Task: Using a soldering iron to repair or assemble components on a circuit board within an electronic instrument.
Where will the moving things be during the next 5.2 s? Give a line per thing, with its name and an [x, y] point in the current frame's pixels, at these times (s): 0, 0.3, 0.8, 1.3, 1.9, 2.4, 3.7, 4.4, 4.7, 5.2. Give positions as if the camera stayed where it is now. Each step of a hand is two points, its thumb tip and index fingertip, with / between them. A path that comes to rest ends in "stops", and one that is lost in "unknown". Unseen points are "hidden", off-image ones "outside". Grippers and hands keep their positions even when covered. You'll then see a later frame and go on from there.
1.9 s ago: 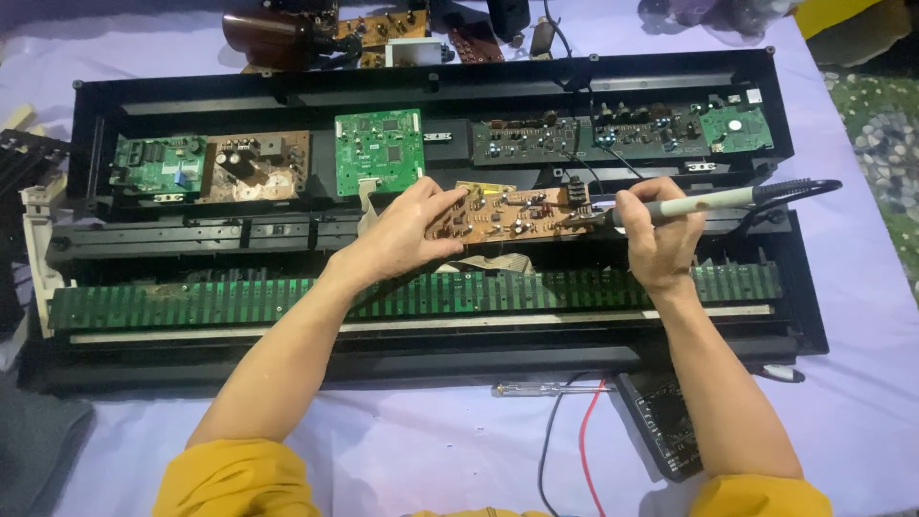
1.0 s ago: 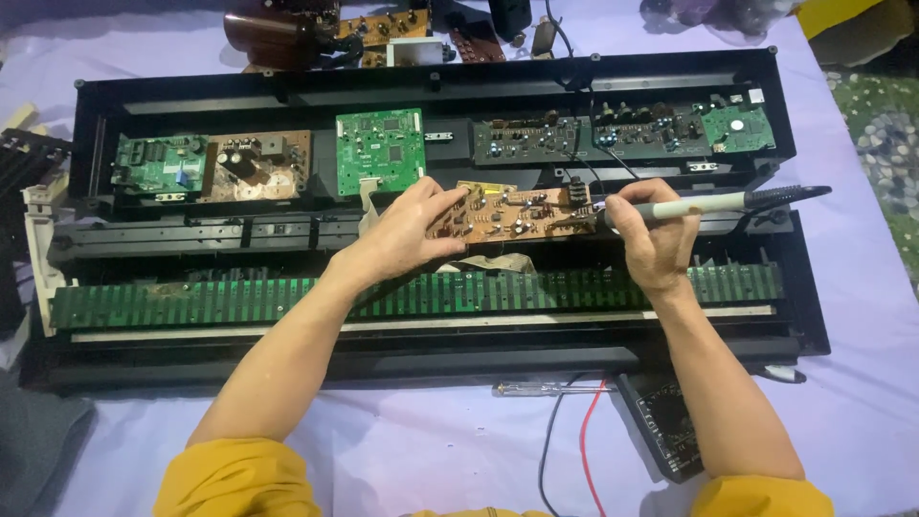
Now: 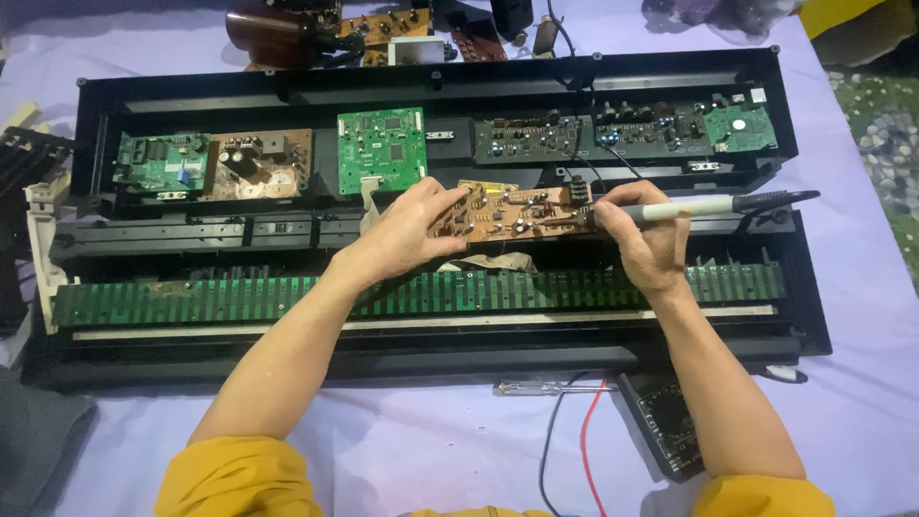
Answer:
soldering iron with white handle: [658, 211] [651, 212] [654, 214] [642, 221] [657, 215] stops
right hand: [596, 201]/[600, 204] [585, 207]/[591, 206] [588, 208]/[591, 203] [575, 219]/[582, 209] [592, 205]/[594, 203] [596, 203]/[597, 202] [592, 203]/[594, 203] [603, 200]/[605, 202] stops

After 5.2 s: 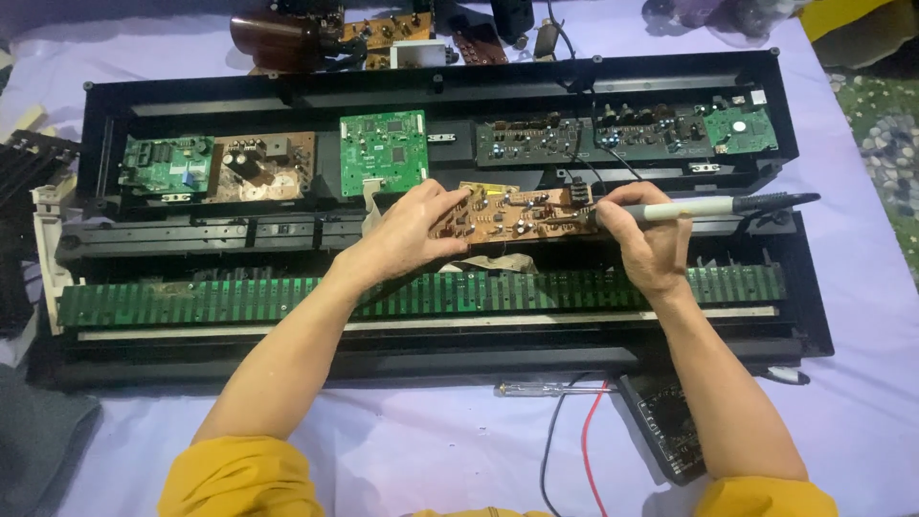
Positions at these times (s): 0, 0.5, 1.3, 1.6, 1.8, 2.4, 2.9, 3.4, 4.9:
soldering iron with white handle: [658, 211] [662, 212] [656, 220] [671, 217] stops
right hand: [600, 202]/[603, 203] [601, 197]/[605, 200] [595, 204]/[601, 209] [613, 195]/[617, 204] [614, 194]/[617, 204] [614, 197]/[618, 205] [627, 192]/[627, 200] [623, 191]/[623, 200] [619, 192]/[620, 200]

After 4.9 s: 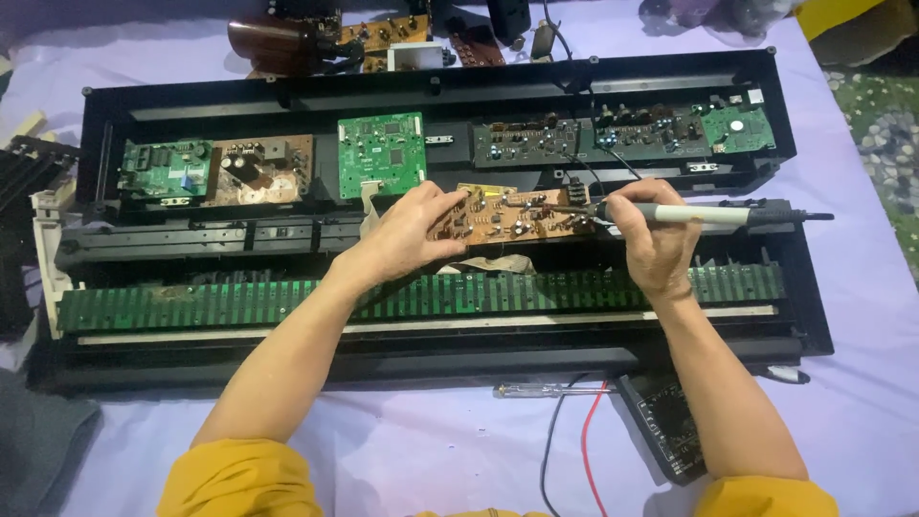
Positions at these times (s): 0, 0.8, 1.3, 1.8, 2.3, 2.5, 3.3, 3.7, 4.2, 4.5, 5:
soldering iron with white handle: [672, 214] [639, 220] [638, 219] [635, 219] [636, 219] [636, 221] [642, 218] [646, 217] [648, 218] [641, 219] [639, 221]
right hand: [616, 192]/[617, 200] [576, 217]/[586, 205] [575, 215]/[587, 204] [570, 219]/[578, 206] [573, 216]/[582, 204] [574, 215]/[584, 204] [578, 211]/[586, 204] [582, 209]/[590, 204] [585, 207]/[592, 203] [579, 212]/[586, 205] [576, 213]/[585, 206]

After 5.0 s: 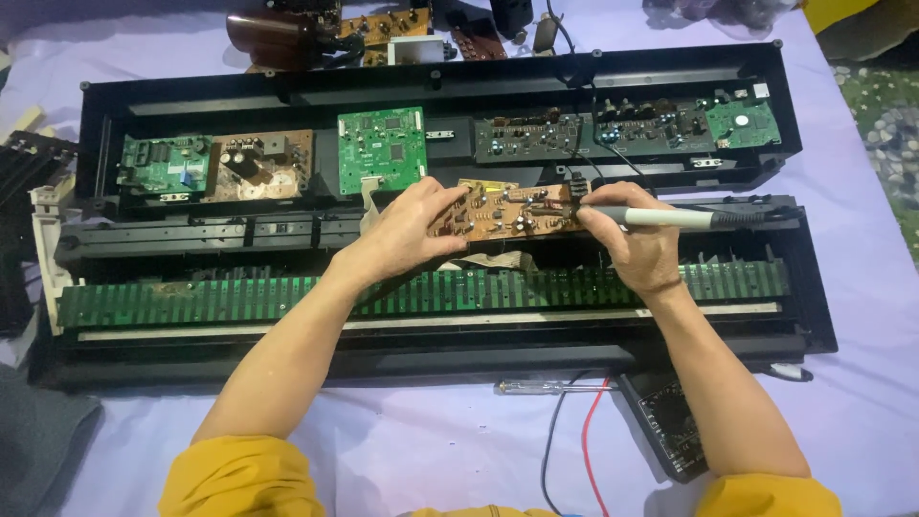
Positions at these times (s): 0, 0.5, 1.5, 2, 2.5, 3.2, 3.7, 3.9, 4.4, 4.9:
soldering iron with white handle: [642, 217] [643, 215] [647, 214] [644, 215] [665, 211] [662, 206] [670, 209] [665, 212] [647, 240] [645, 245]
right hand: [578, 209]/[587, 202] [579, 207]/[588, 202] [585, 204]/[594, 201] [583, 206]/[591, 202] [599, 194]/[603, 200] [605, 194]/[609, 198] [614, 191]/[617, 197] [610, 193]/[614, 199] [586, 211]/[593, 214] [585, 214]/[590, 217]

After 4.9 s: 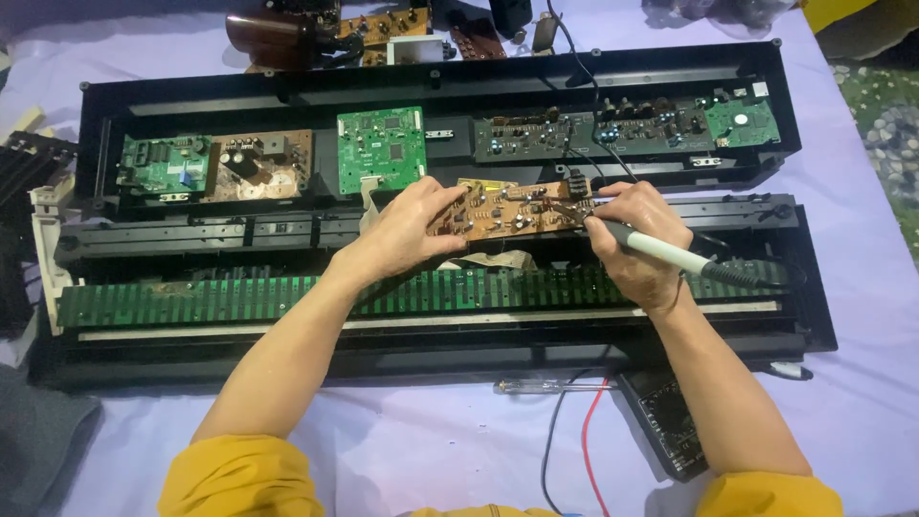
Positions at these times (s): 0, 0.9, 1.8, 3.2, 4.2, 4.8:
soldering iron with white handle: [645, 244] [654, 235] [658, 228] [658, 197] [662, 198] [666, 198]
right hand: [585, 214]/[590, 216] [599, 202]/[604, 209] [599, 201]/[604, 210] [593, 196]/[596, 193] [598, 195]/[601, 192] [601, 196]/[603, 196]

